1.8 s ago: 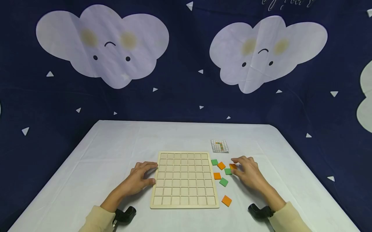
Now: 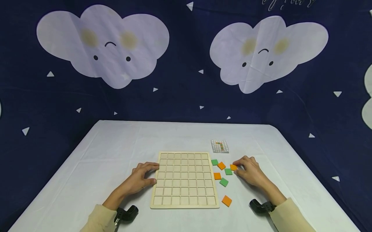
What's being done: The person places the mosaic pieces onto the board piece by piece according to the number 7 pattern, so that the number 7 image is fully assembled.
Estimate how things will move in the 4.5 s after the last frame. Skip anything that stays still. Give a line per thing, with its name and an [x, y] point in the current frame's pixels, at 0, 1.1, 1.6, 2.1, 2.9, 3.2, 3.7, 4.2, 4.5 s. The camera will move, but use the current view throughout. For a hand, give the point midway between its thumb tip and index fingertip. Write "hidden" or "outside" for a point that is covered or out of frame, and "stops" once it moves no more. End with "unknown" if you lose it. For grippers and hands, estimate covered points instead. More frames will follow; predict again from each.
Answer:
orange square mosaic tile: [234, 168] [234, 169] [234, 169] [231, 168] [219, 166] [212, 165] [201, 165] [194, 165] [190, 165]
right hand: [235, 168] [236, 170] [237, 170] [233, 168] [220, 167] [213, 167] [203, 166] [195, 166] [192, 165]

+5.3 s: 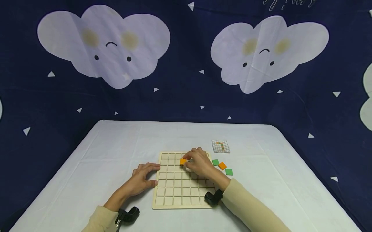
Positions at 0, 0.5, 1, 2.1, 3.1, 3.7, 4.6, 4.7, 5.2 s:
right hand: [184, 162] [181, 161] [179, 160] [179, 162] [179, 161] [182, 160] [195, 160] [197, 160] [208, 160]

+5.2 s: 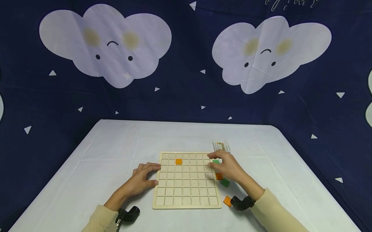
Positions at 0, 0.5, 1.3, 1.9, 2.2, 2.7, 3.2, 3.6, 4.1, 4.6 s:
green square mosaic tile: [229, 172] [229, 172] [229, 172] [229, 172] [230, 172] [230, 172] [230, 172] [229, 171] [224, 169] [215, 166]
right hand: [209, 160] [219, 164] [227, 169] [229, 172] [230, 173] [232, 173] [232, 173] [231, 172] [226, 170] [217, 167]

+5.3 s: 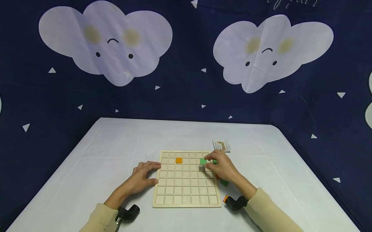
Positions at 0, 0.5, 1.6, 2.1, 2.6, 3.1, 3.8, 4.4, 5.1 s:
green square mosaic tile: [203, 162] [196, 159] [188, 157] [186, 156] [186, 158] stops
right hand: [205, 163] [197, 160] [189, 157] [187, 158] [187, 159] [187, 161] [187, 161] [186, 160] [191, 160]

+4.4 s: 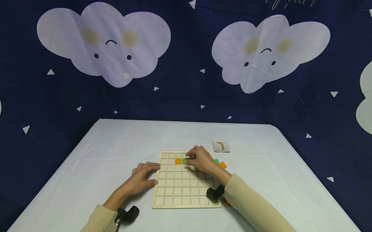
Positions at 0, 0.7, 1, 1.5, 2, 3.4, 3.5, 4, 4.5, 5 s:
right hand: [186, 160] [190, 160] [195, 161] [204, 163] [212, 167] [218, 177] stops

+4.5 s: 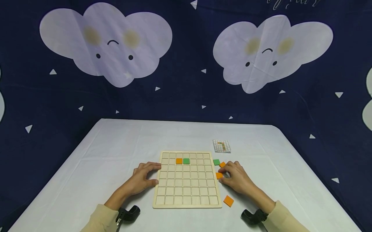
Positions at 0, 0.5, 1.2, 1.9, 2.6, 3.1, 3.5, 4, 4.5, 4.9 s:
orange square mosaic tile: [220, 176] [220, 176] [220, 175] [216, 169] [208, 164] [202, 162] [198, 160] [195, 158] stops
right hand: [220, 176] [221, 177] [220, 175] [217, 170] [209, 165] [204, 163] [199, 161] [196, 159] stops

